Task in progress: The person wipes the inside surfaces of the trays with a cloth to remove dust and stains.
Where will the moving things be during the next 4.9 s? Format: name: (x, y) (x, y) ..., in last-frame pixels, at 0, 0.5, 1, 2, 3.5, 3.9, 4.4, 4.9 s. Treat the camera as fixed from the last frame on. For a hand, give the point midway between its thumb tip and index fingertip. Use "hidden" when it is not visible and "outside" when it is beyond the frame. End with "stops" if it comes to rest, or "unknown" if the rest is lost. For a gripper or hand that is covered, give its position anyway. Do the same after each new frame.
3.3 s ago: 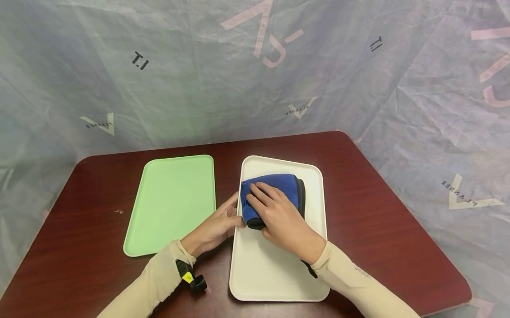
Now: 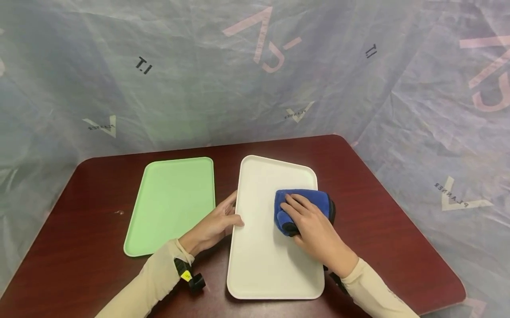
folded blue cloth: (304, 211) (272, 205) (270, 208) (304, 211) (316, 215) (303, 212) (275, 207) (270, 205)
right hand: (290, 215) (260, 212) (257, 217) (293, 217) (307, 220) (290, 217) (264, 214) (257, 216)

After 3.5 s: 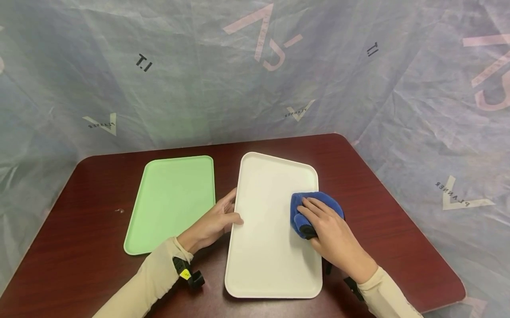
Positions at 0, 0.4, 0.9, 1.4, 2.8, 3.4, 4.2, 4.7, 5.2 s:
folded blue cloth: (316, 214) (303, 211) (275, 205) (270, 204) (299, 208) (317, 206) (319, 209) (313, 211) (290, 211)
right hand: (307, 219) (290, 216) (263, 213) (257, 214) (286, 214) (307, 210) (312, 214) (301, 216) (278, 218)

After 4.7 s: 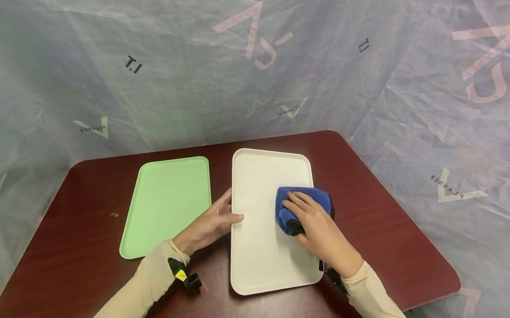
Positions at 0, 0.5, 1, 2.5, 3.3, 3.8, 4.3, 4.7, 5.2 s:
folded blue cloth: (304, 209) (281, 209) (264, 208) (298, 210) (311, 208) (312, 212) (306, 213) (294, 214) (265, 215)
left hand: (243, 200) (242, 198) (239, 190) stops
right hand: (292, 214) (268, 217) (251, 218) (286, 216) (304, 213) (304, 217) (298, 218) (281, 220) (252, 225)

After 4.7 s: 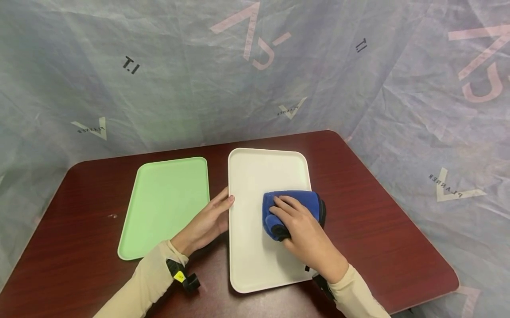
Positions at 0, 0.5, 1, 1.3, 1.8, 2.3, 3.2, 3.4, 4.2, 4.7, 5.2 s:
folded blue cloth: (292, 214) (264, 215) (264, 220) (270, 220) (293, 217) (312, 211) (309, 212) (309, 213) (291, 217) (262, 218) (262, 223)
right hand: (280, 220) (251, 226) (251, 233) (259, 232) (281, 223) (302, 214) (302, 214) (301, 216) (279, 223) (249, 229) (250, 235)

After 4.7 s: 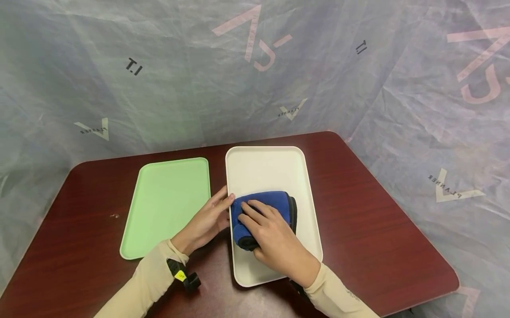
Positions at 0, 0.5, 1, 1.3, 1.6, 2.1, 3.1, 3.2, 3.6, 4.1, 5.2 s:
folded blue cloth: (263, 217) (263, 223) (286, 220) (300, 216) (312, 211) (310, 213) (304, 219) (300, 220) (269, 223) (263, 228) (304, 222)
right hand: (250, 228) (251, 234) (274, 226) (290, 220) (304, 215) (304, 217) (293, 223) (287, 225) (256, 231) (250, 240) (294, 226)

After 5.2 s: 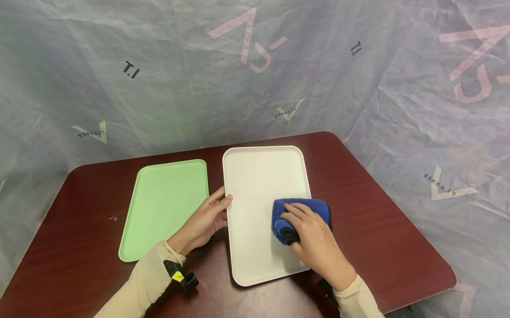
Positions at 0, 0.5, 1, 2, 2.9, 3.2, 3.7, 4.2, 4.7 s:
folded blue cloth: (300, 221) (311, 217) (311, 216) (304, 222) (260, 225) (262, 230) (276, 229) (294, 226) (311, 221)
right hand: (291, 225) (304, 220) (304, 219) (292, 226) (246, 236) (248, 242) (264, 239) (284, 233) (304, 226)

